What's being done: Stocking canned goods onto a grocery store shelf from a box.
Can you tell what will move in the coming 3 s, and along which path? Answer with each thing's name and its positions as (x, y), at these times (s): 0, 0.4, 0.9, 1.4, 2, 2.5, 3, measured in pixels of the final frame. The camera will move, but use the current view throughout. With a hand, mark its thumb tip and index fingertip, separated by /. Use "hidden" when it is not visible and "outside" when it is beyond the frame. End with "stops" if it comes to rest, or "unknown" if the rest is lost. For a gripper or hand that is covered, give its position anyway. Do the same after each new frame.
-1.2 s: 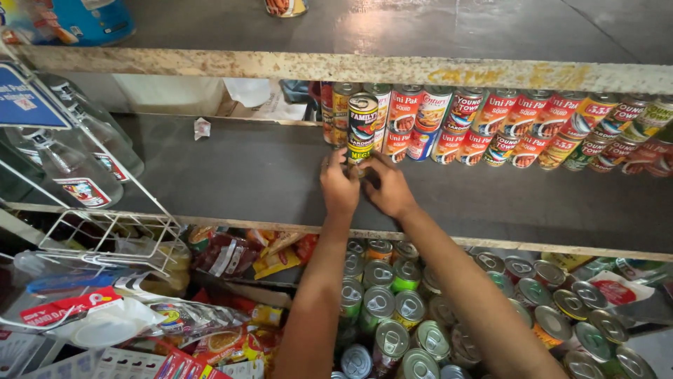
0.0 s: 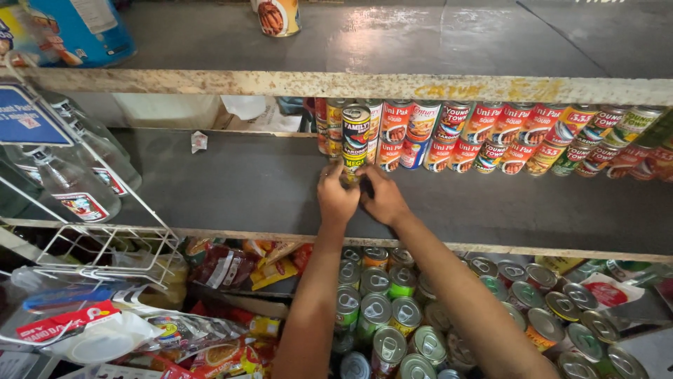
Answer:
yellow and red labeled can: (416, 370) (416, 370) (416, 370) (416, 370) (408, 378) (437, 287) (448, 271)
reddish labeled pull-tab can: (387, 351) (387, 351) (387, 351) (387, 351) (385, 345) (390, 343) (404, 343)
left hand: (352, 178)/(341, 157) (345, 176)/(341, 159) (376, 199)/(376, 191) (408, 312)/(402, 296) (373, 364)/(397, 325) (380, 363)/(396, 316) (409, 364)/(414, 324)
right hand: (362, 192)/(358, 170) (366, 191)/(364, 187) (375, 243)/(376, 233) (421, 338)/(426, 322) outside/(406, 348) (453, 303)/(442, 264) (467, 267)/(455, 243)

